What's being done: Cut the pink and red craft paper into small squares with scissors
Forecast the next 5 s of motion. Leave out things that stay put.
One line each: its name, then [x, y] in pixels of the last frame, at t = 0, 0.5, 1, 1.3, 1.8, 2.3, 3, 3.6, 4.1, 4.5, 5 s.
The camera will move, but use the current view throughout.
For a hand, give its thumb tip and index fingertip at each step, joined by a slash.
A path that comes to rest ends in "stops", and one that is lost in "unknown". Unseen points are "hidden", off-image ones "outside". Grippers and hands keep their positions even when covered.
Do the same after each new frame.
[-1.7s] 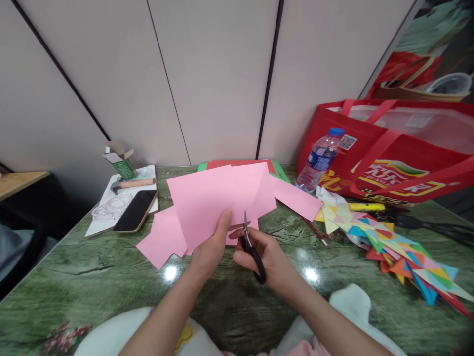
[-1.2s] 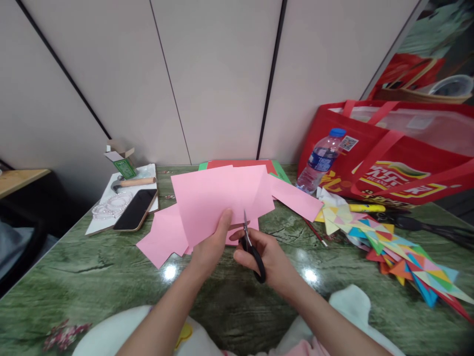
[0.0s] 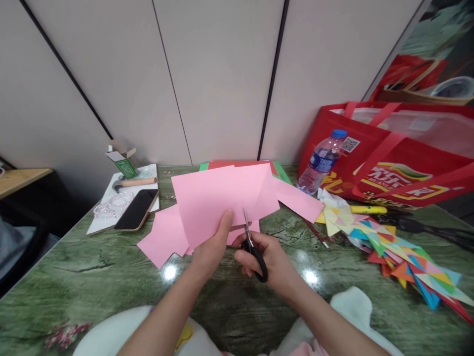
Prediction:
black-handled scissors: [250, 244] [253, 243] [254, 242] [254, 242] [254, 241] [254, 241] [256, 241] [256, 241] [255, 249] [246, 250] [282, 225]
pink paper sheet: [226, 201] [234, 203] [234, 203] [233, 203] [234, 202] [235, 202] [242, 203] [245, 204] [215, 193] [195, 186] [177, 224]
left hand: [227, 211]/[227, 214] [235, 215]/[227, 213] [234, 215]/[225, 207] [234, 215]/[228, 211] [234, 215]/[230, 212] [234, 215]/[227, 210] [237, 216]/[236, 216] [238, 216]/[235, 216] unknown
right hand: [232, 252]/[235, 249] [233, 251]/[240, 235] [233, 251]/[240, 237] [233, 250]/[240, 238] [234, 249]/[239, 241] [235, 247]/[240, 242] [235, 246]/[241, 239] [235, 244]/[241, 241] [235, 245]/[239, 247] [231, 252]/[236, 251] [265, 218]/[272, 215]

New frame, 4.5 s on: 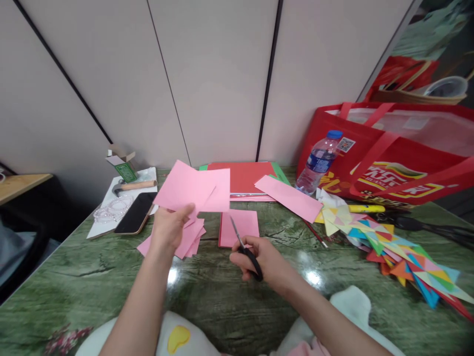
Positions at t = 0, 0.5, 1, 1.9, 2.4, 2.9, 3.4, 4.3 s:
black-handled scissors: [245, 251] [280, 226] [277, 228] [285, 225] [268, 226] [288, 215] [295, 212] [272, 234]
pink paper sheet: [193, 189] [175, 226] stops
pink paper sheet with diagonal crease: [240, 228] [240, 228] [240, 228] [238, 215] [244, 211] [241, 209] [245, 205] [220, 228]
left hand: [198, 204]/[187, 195] [196, 214]/[184, 195] [228, 229]/[220, 205] [225, 210]/[225, 211] [221, 207]/[230, 202] [234, 217]/[237, 208] [230, 213]/[232, 209] [199, 219]/[206, 224]
right hand: [229, 254]/[235, 253] [263, 219]/[271, 216] [262, 221]/[269, 216] [268, 218]/[274, 212] [256, 223]/[260, 212] [268, 216]/[278, 206] [275, 211]/[287, 197] [260, 243]/[257, 235]

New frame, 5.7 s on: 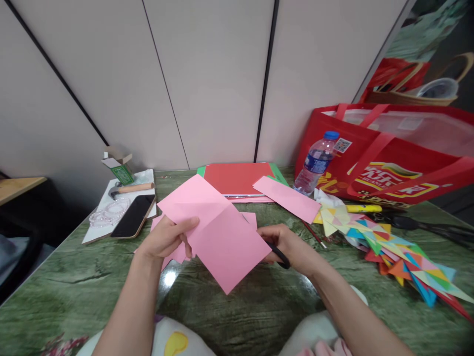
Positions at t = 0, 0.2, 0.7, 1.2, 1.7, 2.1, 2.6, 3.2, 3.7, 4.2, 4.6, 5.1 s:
black-handled scissors: [277, 253] [270, 228] [240, 269] [247, 256] [247, 257] [247, 256] [246, 255] [246, 255] [247, 255] stops
pink paper sheet with diagonal crease: [214, 229] [213, 226] [216, 198] [226, 204] [226, 205] [226, 206] [226, 206] [226, 206] [226, 206] [226, 206] [230, 210] [231, 208]
left hand: [199, 223]/[202, 229] [199, 219]/[203, 223] [221, 206]/[224, 211] [228, 221]/[231, 224] [228, 221]/[231, 227] [228, 223]/[232, 225] [229, 221]/[237, 226] [228, 220]/[234, 223] unknown
right hand: [258, 259]/[261, 258] [257, 232]/[260, 233] [221, 294]/[222, 271] [229, 272]/[234, 256] [228, 269]/[230, 254] [229, 268]/[229, 253] [227, 266]/[230, 252] [227, 265]/[231, 255] [227, 264]/[234, 257] [227, 264]/[233, 258] [227, 266]/[235, 247] [228, 265]/[235, 248]

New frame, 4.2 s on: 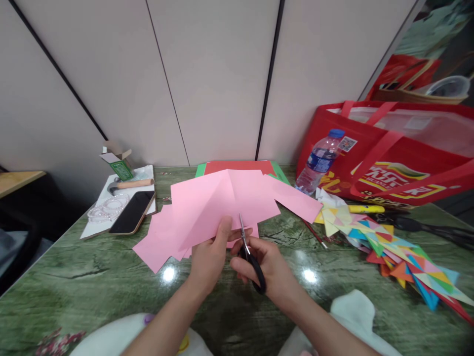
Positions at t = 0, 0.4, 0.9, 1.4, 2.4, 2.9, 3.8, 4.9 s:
black-handled scissors: [247, 253] [251, 254] [251, 253] [251, 253] [252, 251] [255, 252] [256, 251] [288, 221]
pink paper sheet with diagonal crease: [227, 204] [231, 208] [232, 206] [232, 206] [233, 206] [239, 210] [240, 209] [233, 232]
left hand: [229, 218]/[236, 226] [233, 221]/[234, 226] [234, 222]/[236, 228] [231, 224]/[234, 227] [233, 223]/[234, 228] [238, 228]/[237, 226] [240, 228]/[243, 245] [218, 210]/[220, 219]
right hand: [226, 263]/[233, 257] [227, 264]/[235, 245] [228, 264]/[235, 246] [228, 263]/[234, 248] [228, 259]/[236, 248] [229, 259]/[237, 245] [231, 255]/[239, 250] [277, 214]/[270, 212]

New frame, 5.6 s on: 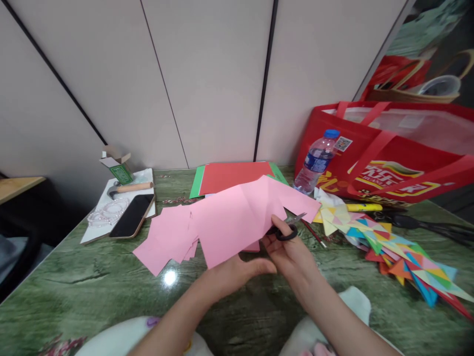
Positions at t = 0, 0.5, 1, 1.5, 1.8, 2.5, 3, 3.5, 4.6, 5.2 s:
black-handled scissors: [287, 226] [259, 235] [240, 261] [243, 260] [243, 261] [244, 260] [245, 260] [244, 259] stops
pink paper sheet with diagonal crease: [241, 217] [208, 203] [207, 205] [214, 208] [218, 210] stops
left hand: [269, 262]/[257, 235] [220, 211]/[213, 201] [216, 212]/[211, 205] unknown
right hand: [270, 216]/[274, 215] [242, 238]/[243, 226] [227, 290]/[225, 263] [229, 283]/[228, 258] [230, 284]/[230, 259] [230, 286]/[231, 258] [229, 281]/[231, 258] [229, 280]/[232, 259] [224, 273]/[236, 264] [223, 268]/[236, 265]

